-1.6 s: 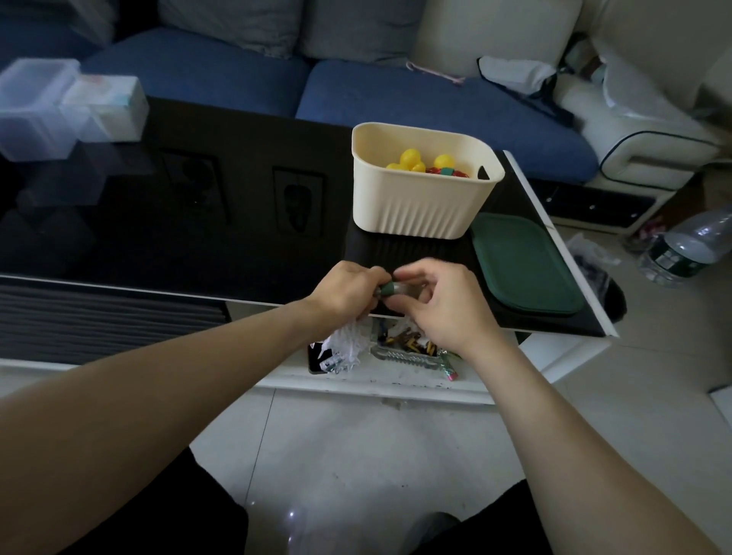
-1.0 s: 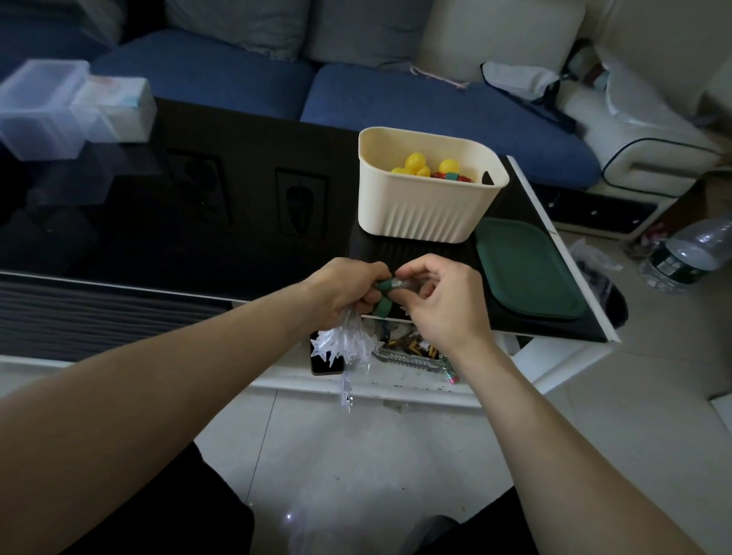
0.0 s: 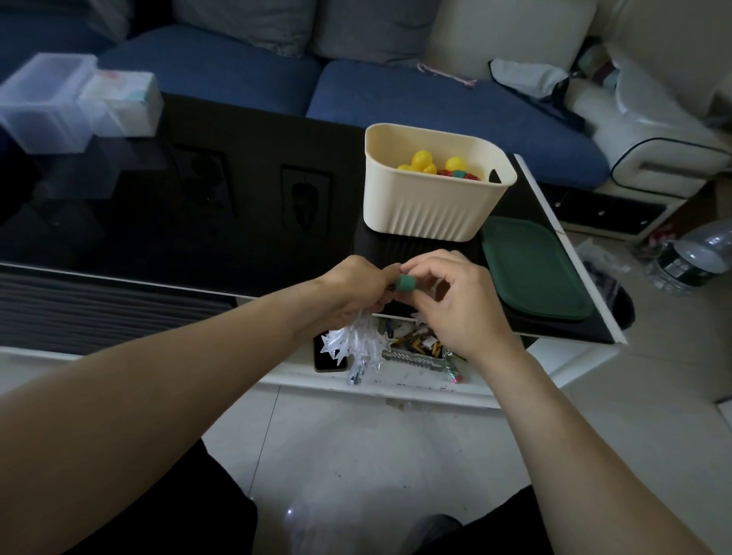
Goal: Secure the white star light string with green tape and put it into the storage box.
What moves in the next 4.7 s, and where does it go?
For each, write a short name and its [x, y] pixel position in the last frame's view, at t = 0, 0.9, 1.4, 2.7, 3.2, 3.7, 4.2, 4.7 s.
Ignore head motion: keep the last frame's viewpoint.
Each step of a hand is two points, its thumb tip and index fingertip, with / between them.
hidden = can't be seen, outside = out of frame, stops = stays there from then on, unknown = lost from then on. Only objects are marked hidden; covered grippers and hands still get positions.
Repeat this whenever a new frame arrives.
white star light string: [357, 334] [359, 332] [347, 320] [345, 327] [364, 326] [357, 322] stops
green tape strip: [406, 283] [405, 265] [388, 275] [390, 282] [405, 278] [391, 266] [391, 273] [391, 279]
left hand: [402, 265]/[398, 291] [403, 255]/[399, 298] [389, 264]/[390, 279] [398, 262]/[385, 293] [412, 264]/[410, 283] [387, 265]/[390, 273] [395, 254]/[389, 282] [390, 265]/[393, 291]
right hand: [403, 293]/[402, 284] [407, 266]/[402, 273] [389, 290]/[388, 267] [384, 298]/[398, 277] [405, 287]/[416, 280] [393, 275]/[395, 252] [390, 269]/[383, 274] [391, 291]/[403, 261]

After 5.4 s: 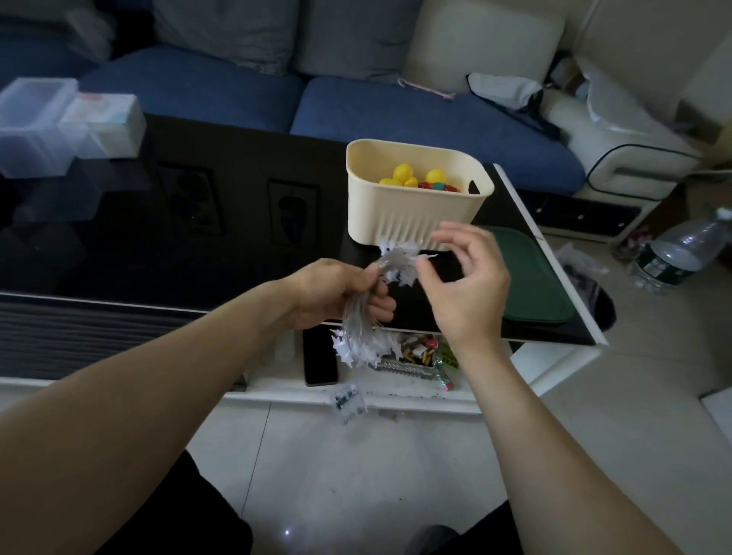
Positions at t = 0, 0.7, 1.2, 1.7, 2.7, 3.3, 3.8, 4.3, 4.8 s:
white star light string: [360, 309] [425, 214] [397, 157] [453, 77] [437, 163] [422, 175] [398, 195] [377, 199] hidden
green tape strip: [396, 235] [420, 169] hidden hidden hidden hidden hidden hidden hidden
dark green box lid: [526, 276] [526, 276] [526, 276] [526, 276] [526, 276] [527, 267] [542, 297] [507, 223] [386, 177]
left hand: [379, 272]/[384, 294] [405, 155]/[432, 179] [402, 111]/[418, 126] [444, 93]/[440, 102] [414, 172]/[401, 180] [411, 203]/[392, 203] [372, 231]/[376, 197] [368, 246]/[370, 202] [334, 221]/[321, 183]
right hand: [421, 260]/[434, 239] [423, 299]/[396, 296] [434, 277]/[456, 260] [464, 144]/[492, 129] [452, 169]/[460, 190] [498, 280]/[503, 285] [497, 318]/[506, 327] [526, 199]/[520, 219] [438, 220]/[430, 205]

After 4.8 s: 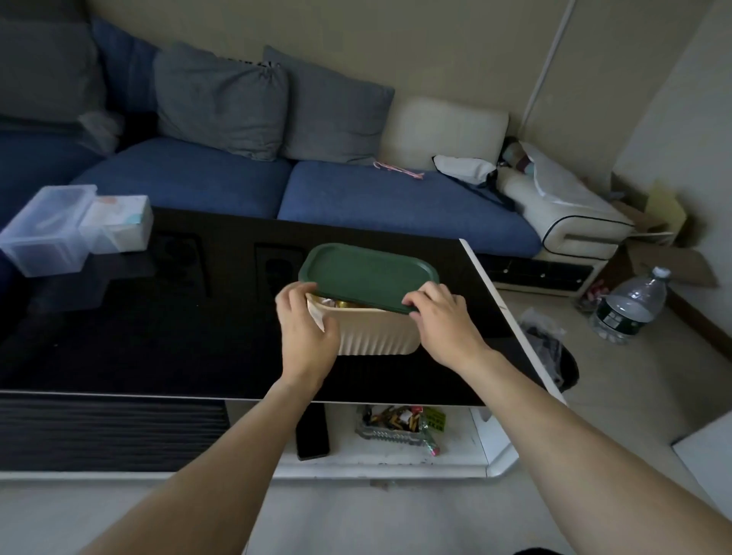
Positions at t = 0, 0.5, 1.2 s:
left hand: [327, 316]/[316, 286] [340, 304]/[322, 285] [324, 277]/[319, 261]
right hand: [412, 310]/[405, 296] [408, 313]/[420, 304] [413, 283]/[425, 268]

